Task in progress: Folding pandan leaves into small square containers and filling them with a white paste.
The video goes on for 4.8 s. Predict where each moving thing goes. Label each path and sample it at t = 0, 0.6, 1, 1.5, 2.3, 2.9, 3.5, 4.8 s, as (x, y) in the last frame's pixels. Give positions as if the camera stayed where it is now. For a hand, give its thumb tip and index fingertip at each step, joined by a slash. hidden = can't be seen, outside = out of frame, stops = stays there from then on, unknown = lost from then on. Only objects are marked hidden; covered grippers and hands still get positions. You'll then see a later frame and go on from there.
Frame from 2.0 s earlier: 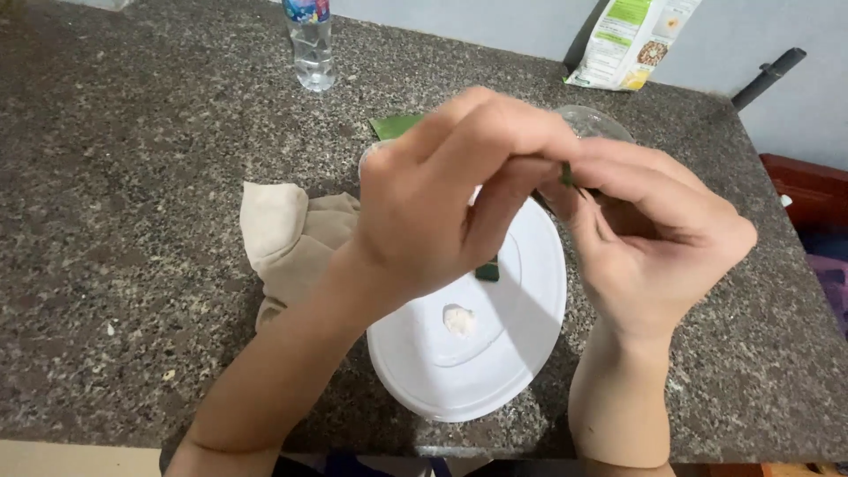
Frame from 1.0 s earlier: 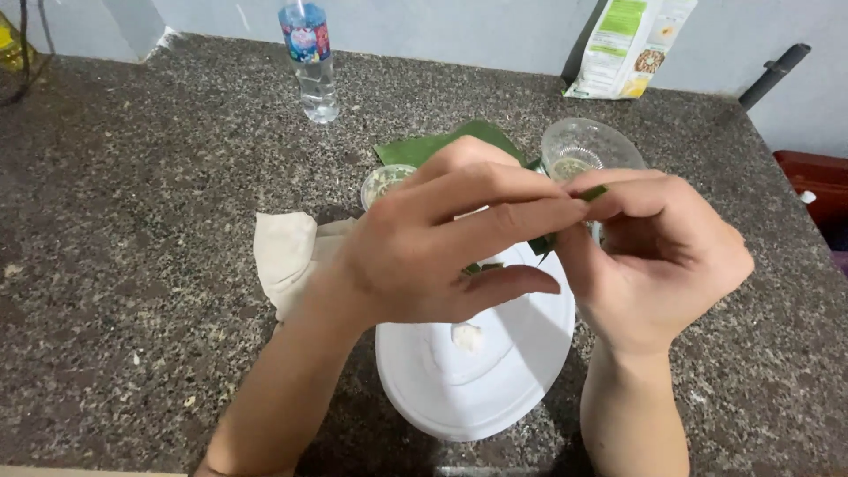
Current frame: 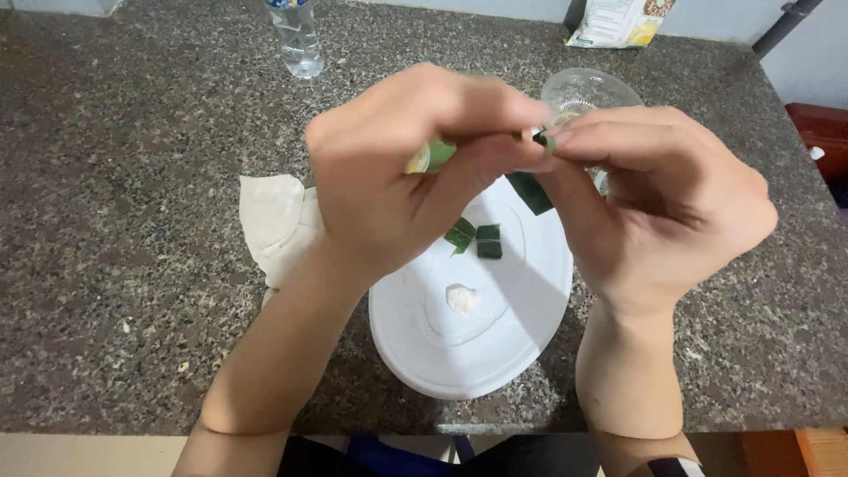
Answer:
folded green leaf parcel tied with a strip: (535, 179) (573, 141) (573, 166) (567, 148) (530, 193) (543, 204) (556, 200) (546, 207)
left hand: (537, 143)/(542, 122) (540, 138)/(564, 79) (561, 149)/(582, 97) (546, 140)/(583, 144) (525, 142)/(556, 123) (523, 148)/(593, 147) (533, 149)/(569, 144) (551, 178)/(564, 173)
right hand: (529, 137)/(567, 145) (601, 94)/(668, 106) (600, 107)/(650, 130) (596, 121)/(622, 144) (566, 136)/(572, 145) (567, 143)/(588, 138) (583, 144)/(605, 146) (578, 169)/(573, 119)

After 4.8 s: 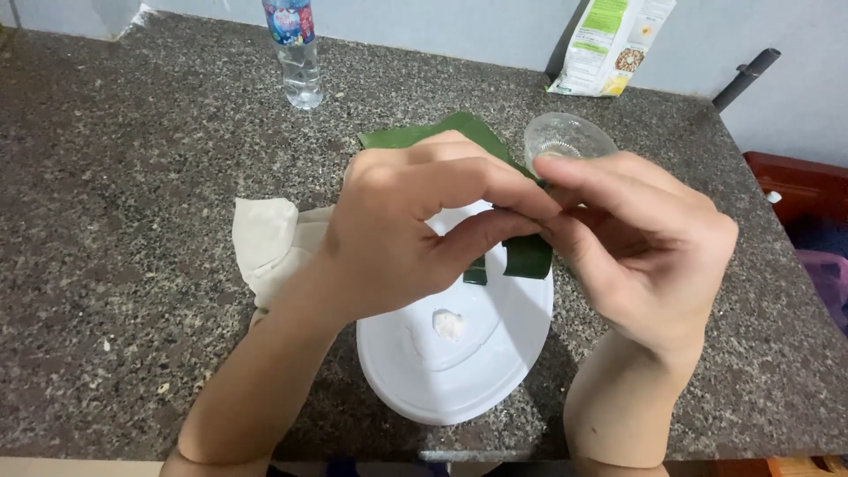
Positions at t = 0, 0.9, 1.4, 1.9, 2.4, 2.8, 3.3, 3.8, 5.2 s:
folded green leaf parcel tied with a strip: (530, 238) (561, 206) (548, 190) (527, 195) (479, 203) (505, 188) (577, 171) (571, 164) (581, 184)
left hand: (534, 214)/(545, 210) (506, 176)/(514, 177) (475, 159)/(495, 163) (467, 144)/(491, 139) (480, 140)/(489, 154) (499, 158)/(500, 162) (516, 182)/(550, 186) (524, 178)/(539, 182) (557, 216)/(578, 201)
right hand: (557, 207)/(553, 164) (622, 206)/(646, 219) (626, 223)/(646, 203) (615, 203)/(631, 186) (547, 212)/(577, 138) (481, 197)/(498, 167) (556, 179)/(616, 125) (565, 174)/(648, 124) (581, 177)/(626, 184)

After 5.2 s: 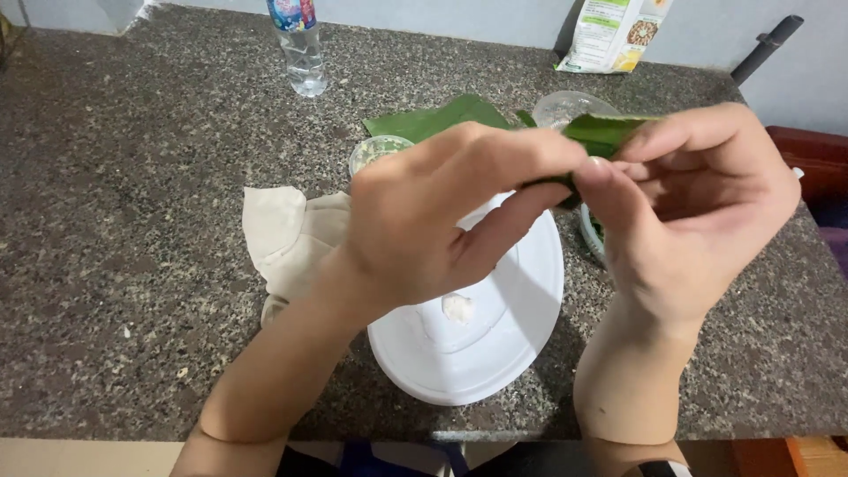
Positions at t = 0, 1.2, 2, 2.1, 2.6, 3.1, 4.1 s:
folded green leaf parcel tied with a strip: (586, 152) (549, 134) (550, 146) (551, 150) (572, 138) (606, 143) (548, 199)
left hand: (560, 185)/(581, 167) (506, 129)/(519, 144) (526, 174)/(481, 65) (529, 195)/(482, 55) (487, 130)/(504, 112) (562, 209)/(506, 179) (479, 145)/(500, 103)
right hand: (587, 147)/(635, 153) (540, 176)/(592, 120) (559, 166)/(599, 127) (560, 165)/(602, 131) (614, 141)/(603, 160) (625, 275)/(624, 242) (587, 184)/(642, 100)

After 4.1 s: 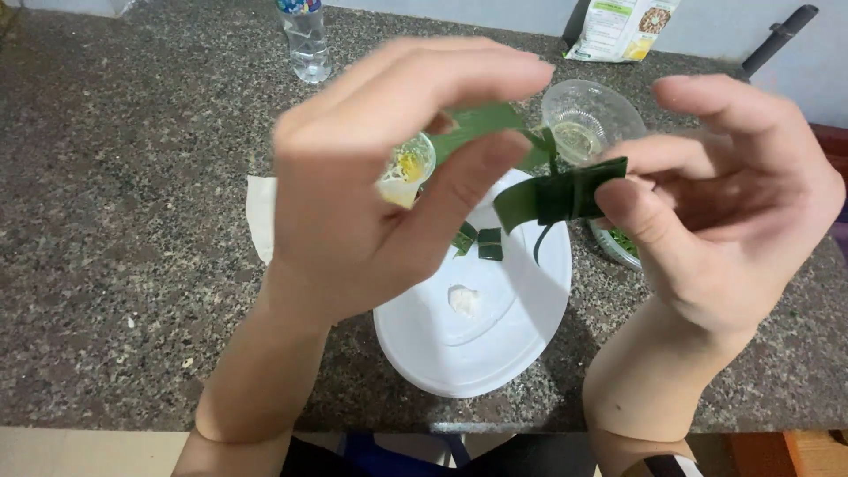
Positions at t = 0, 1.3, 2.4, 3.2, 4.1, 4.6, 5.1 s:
folded green leaf parcel tied with a strip: (570, 193) (589, 225) (620, 241) (594, 226) (617, 161) (601, 148) (602, 174)
left hand: (518, 136)/(536, 92) (544, 217)/(587, 215) (555, 233)/(589, 267) (542, 221)/(575, 234) (475, 160)/(517, 107) (499, 128)/(541, 87) (534, 168)/(532, 144)
right hand: (612, 178)/(675, 91) (618, 171)/(616, 159) (641, 259)/(672, 197) (607, 237)/(647, 185) (621, 192)/(680, 187) (590, 189)/(642, 203) (582, 194)/(639, 216)

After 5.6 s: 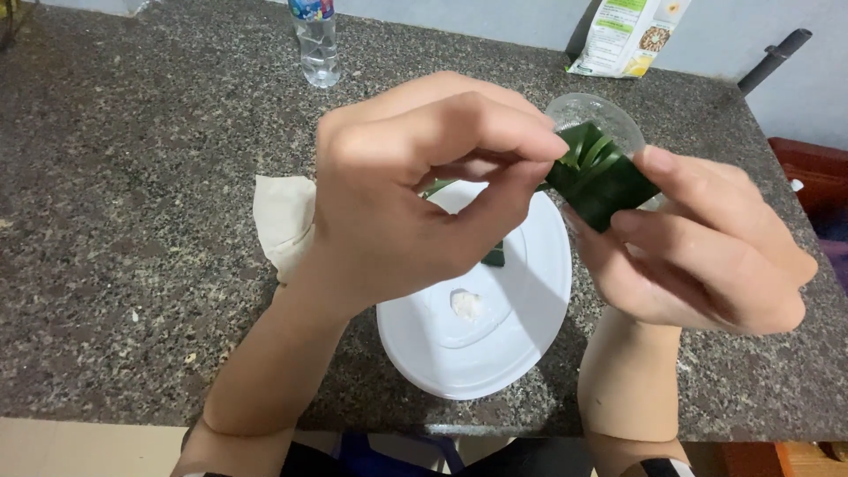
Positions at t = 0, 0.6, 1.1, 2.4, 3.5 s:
folded green leaf parcel tied with a strip: (599, 176) (612, 170) (603, 167) (569, 184) (578, 198)
left hand: (535, 148)/(553, 157) (553, 166)/(587, 156) (561, 153)/(548, 122) (542, 169)/(553, 179) (529, 202)/(539, 199)
right hand: (584, 209)/(637, 220) (579, 183)/(633, 216) (569, 184)/(628, 205) (566, 250)/(624, 197) (593, 232)/(606, 195)

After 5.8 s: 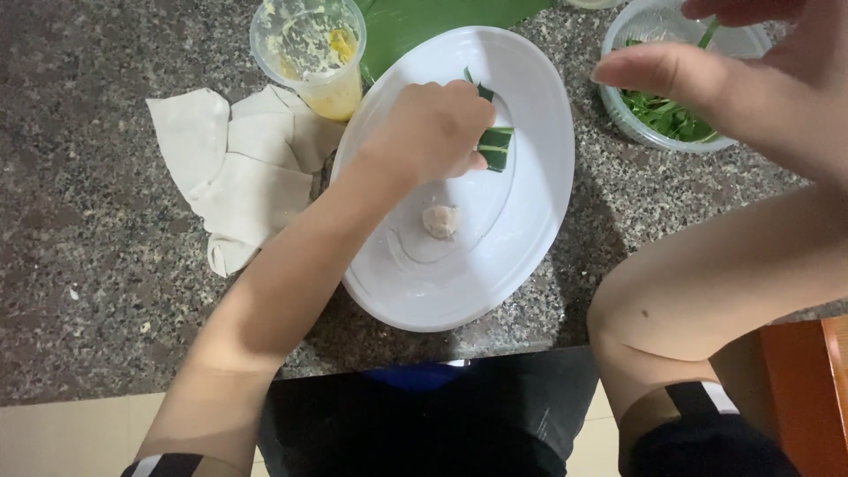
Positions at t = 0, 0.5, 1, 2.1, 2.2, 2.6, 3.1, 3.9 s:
folded green leaf parcel tied with a strip: (482, 95) (479, 111) (469, 128) stops
small tied green leaf parcel: hidden hidden hidden hidden hidden (439, 140) (439, 135) (445, 113)
left hand: (477, 163)/(453, 140) (428, 109)/(446, 114) (473, 139)/(436, 133) (459, 160)/(458, 113) (452, 153)/(442, 125) (418, 152)/(419, 128) (412, 140)/(425, 125) (413, 113)/(438, 92)
right hand: (619, 55)/(699, 19) (615, 55)/(695, 8) (597, 83)/outside (595, 87)/outside (589, 90)/outside (593, 86)/outside (593, 91)/outside (593, 87)/outside

